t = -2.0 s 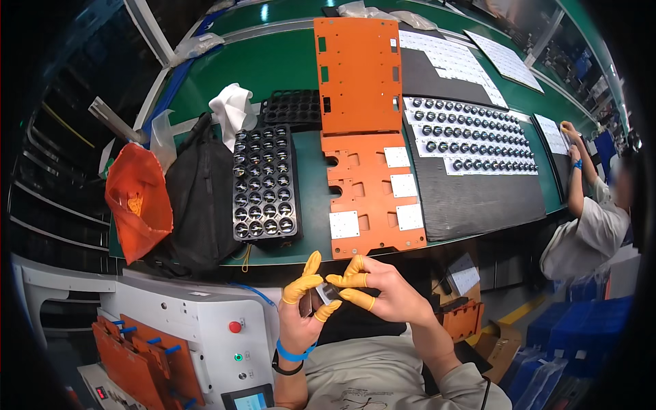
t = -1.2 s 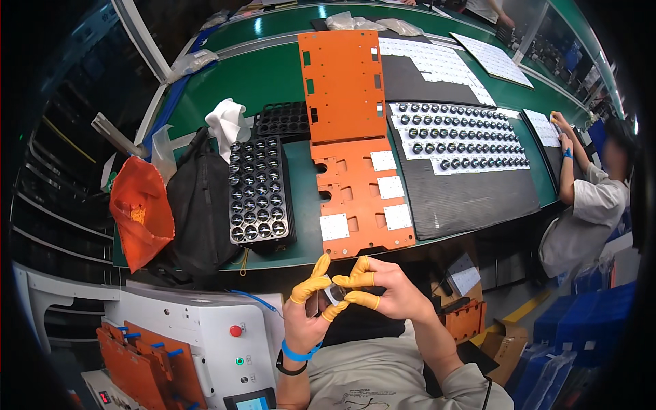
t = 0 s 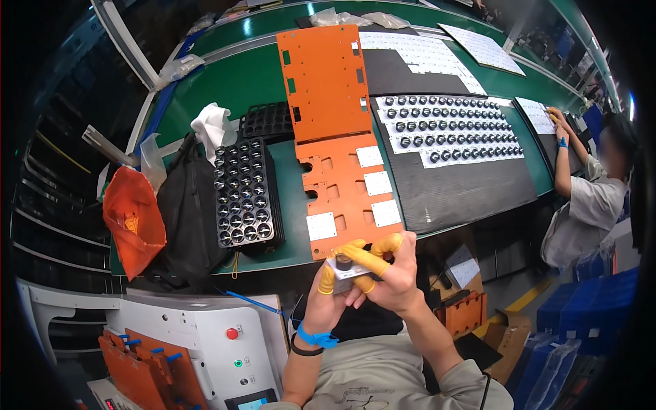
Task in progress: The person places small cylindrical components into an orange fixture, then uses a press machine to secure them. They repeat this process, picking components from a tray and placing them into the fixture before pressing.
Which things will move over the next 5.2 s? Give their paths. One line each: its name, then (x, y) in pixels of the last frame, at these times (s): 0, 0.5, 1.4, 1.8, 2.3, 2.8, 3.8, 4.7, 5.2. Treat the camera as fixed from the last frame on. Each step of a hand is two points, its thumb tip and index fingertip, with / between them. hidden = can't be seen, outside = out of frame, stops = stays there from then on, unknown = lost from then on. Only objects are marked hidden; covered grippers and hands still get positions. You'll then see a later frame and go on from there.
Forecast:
white square circuit board: (348, 270) (365, 253) (310, 194) (311, 194) (311, 195) stops
round black lens component: (343, 261) (364, 247) hidden hidden hidden hidden hidden hidden hidden
white square circuit board: hidden hidden hidden hidden hidden hidden (335, 281) (239, 292) (239, 297)
round black lens component: hidden hidden hidden hidden hidden hidden hidden (238, 176) (261, 290)
left hand: (322, 266)/(358, 246) (359, 257)/(350, 240) (298, 198)/(289, 200) (298, 202)/(290, 203) (300, 205)/(293, 208) (304, 201)/(296, 203) (344, 302)/(360, 248) (231, 302)/(236, 262) (250, 324)/(225, 273)
right hand: (354, 273)/(350, 247) (370, 258)/(368, 236) (360, 247)/(362, 236) (357, 249)/(360, 237) (357, 249)/(359, 237) (360, 249)/(360, 237) (340, 227)/(339, 216) (225, 186)/(236, 172) (273, 304)/(250, 279)

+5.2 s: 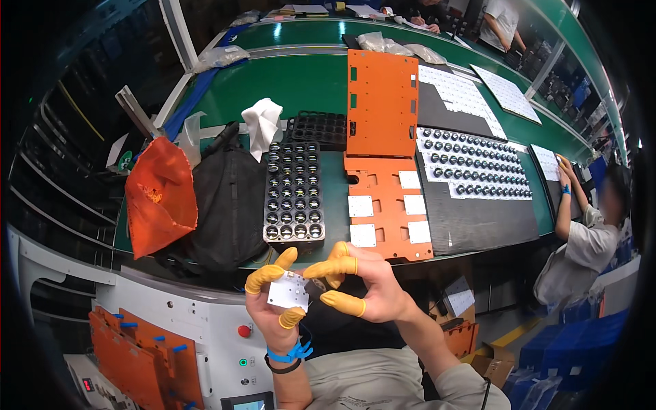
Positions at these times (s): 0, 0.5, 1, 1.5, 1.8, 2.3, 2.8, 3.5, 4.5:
white square circuit board: (288, 292) (316, 288) (322, 277) (335, 259) (351, 263) (350, 259) (377, 250) (407, 238) (344, 176)
round black lens component: (315, 287) (327, 281) (331, 274) (346, 261) (356, 262) (356, 258) hidden hidden hidden
left hand: (301, 320)/(272, 267) (343, 313)/(302, 266) (347, 290)/(311, 256) (347, 262)/(327, 241) (352, 266)/(345, 243) (369, 265)/(341, 241) (404, 258)/(388, 229) (397, 238)/(389, 234) (340, 172)/(327, 178)
right hand: (324, 302)/(308, 275) (334, 293)/(324, 267) (339, 290)/(333, 261) (355, 277)/(350, 249) (366, 272)/(362, 253) (366, 277)/(361, 253) (369, 248)/(381, 235) (405, 240)/(400, 226) (372, 255)/(377, 248)

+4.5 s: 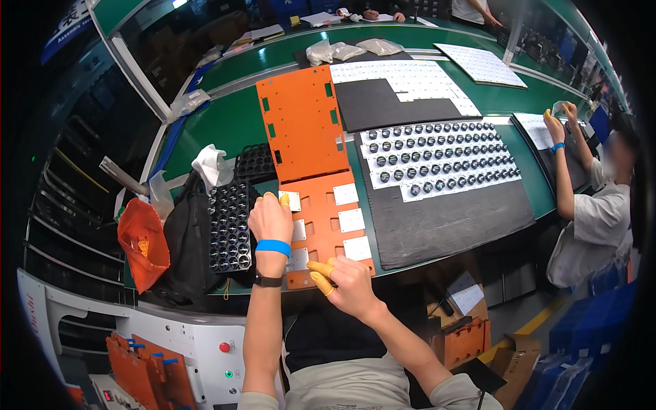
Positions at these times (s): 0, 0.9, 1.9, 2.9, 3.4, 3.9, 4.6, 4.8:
orange hinged fixture: (318, 193) (318, 193) (333, 191) (344, 223) (302, 272) hidden outside hidden
left hand: (282, 199)/(273, 206) (289, 206)/(283, 210) (316, 288)/(292, 270) (335, 291)/(318, 277) outside/(270, 388) unknown
right hand: (313, 276)/(318, 269) (314, 275)/(315, 266) (335, 138)/(354, 116) (390, 225)/(384, 218) (409, 297)/(388, 266) outside outside outside

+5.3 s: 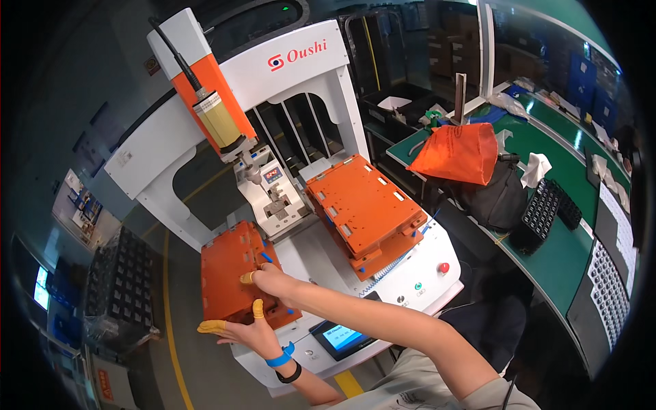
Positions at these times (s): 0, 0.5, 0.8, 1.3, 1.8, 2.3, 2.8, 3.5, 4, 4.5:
orange hinged fixture: (236, 273) (250, 273) (250, 273) (250, 273) (250, 273) (250, 273) hidden hidden hidden hidden
orange hinged fixture: (363, 204) (363, 204) (363, 204) (368, 199) (380, 225) (401, 244) (544, 278) (560, 268) (566, 260) (566, 260)
left hand: (258, 298)/(203, 321) (297, 348)/(270, 358) (311, 354)/(287, 359) (364, 299)/(356, 287) (352, 273)/(355, 247) (352, 290)/(355, 266) (462, 325)/(474, 311) (528, 299)/(525, 284) (528, 298)/(530, 274) (529, 295)/(529, 272)
right hand: (241, 277)/(243, 274) (342, 263)/(326, 230) (372, 254)/(357, 222) (358, 235)/(344, 213) (368, 263)/(363, 242) (414, 306)/(438, 249) (539, 334)/(545, 316) (558, 304)/(562, 298) (548, 304)/(568, 280) (554, 295)/(568, 278)

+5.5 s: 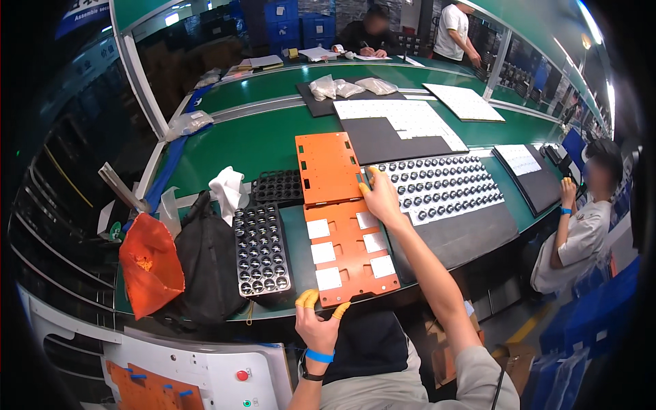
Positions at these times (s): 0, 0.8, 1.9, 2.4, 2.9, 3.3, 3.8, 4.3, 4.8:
white board with black lens: (367, 219) (395, 205) (418, 238) (411, 220) stops
white board with black lens: (374, 243) (408, 229) (400, 261) (400, 261) (400, 261) (401, 260) (399, 226) (401, 220) (400, 218)
right hand: (366, 184)/(373, 171) (401, 206)/(411, 208) (420, 243)/(421, 231) (413, 225)/(414, 213) (404, 236)/(412, 231) (400, 264)/(414, 259) (407, 228)/(404, 219) (405, 223)/(407, 216) (387, 259)/(392, 269)

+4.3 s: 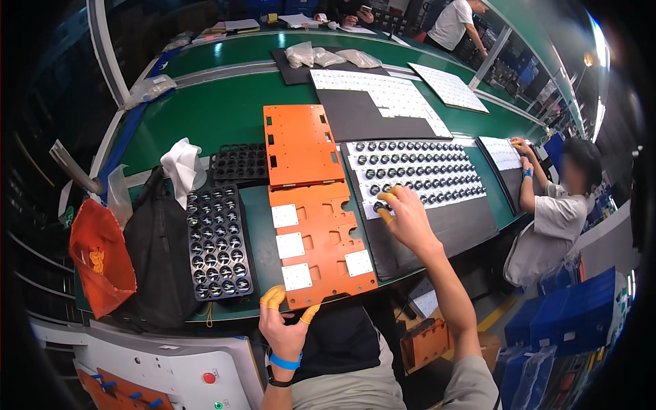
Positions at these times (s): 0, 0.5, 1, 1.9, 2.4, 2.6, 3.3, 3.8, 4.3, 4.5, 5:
white board with black lens: (359, 263) (359, 264) (477, 214) (485, 206) (484, 202) stops
white board with black lens: (290, 245) (290, 245) (290, 245) (290, 245) (290, 245) (290, 245) (290, 245) (313, 243) (336, 240) (409, 231) (451, 217)
white board with black lens: (296, 277) (296, 277) (296, 277) (296, 277) (296, 277) (296, 277) (296, 277) (286, 283) (302, 275) (351, 271) hidden
left hand: (318, 305)/(287, 290) (312, 306)/(280, 290) (310, 307)/(277, 291) (300, 307)/(268, 291) (301, 308)/(267, 291) (303, 308)/(268, 291) (306, 305)/(277, 289) (288, 285)/(275, 289) (293, 283)/(283, 288) (343, 277)/(334, 281) (430, 250)/(429, 245)
right hand: (381, 212)/(383, 204) (361, 253)/(365, 263) (473, 218)/(475, 219) (483, 205)/(488, 197) (481, 202)/(486, 194) (481, 201)/(486, 194) (300, 255)/(311, 246) (266, 250)/(271, 248) (342, 232)/(346, 237) (417, 227)/(412, 239) (453, 220)/(461, 212)

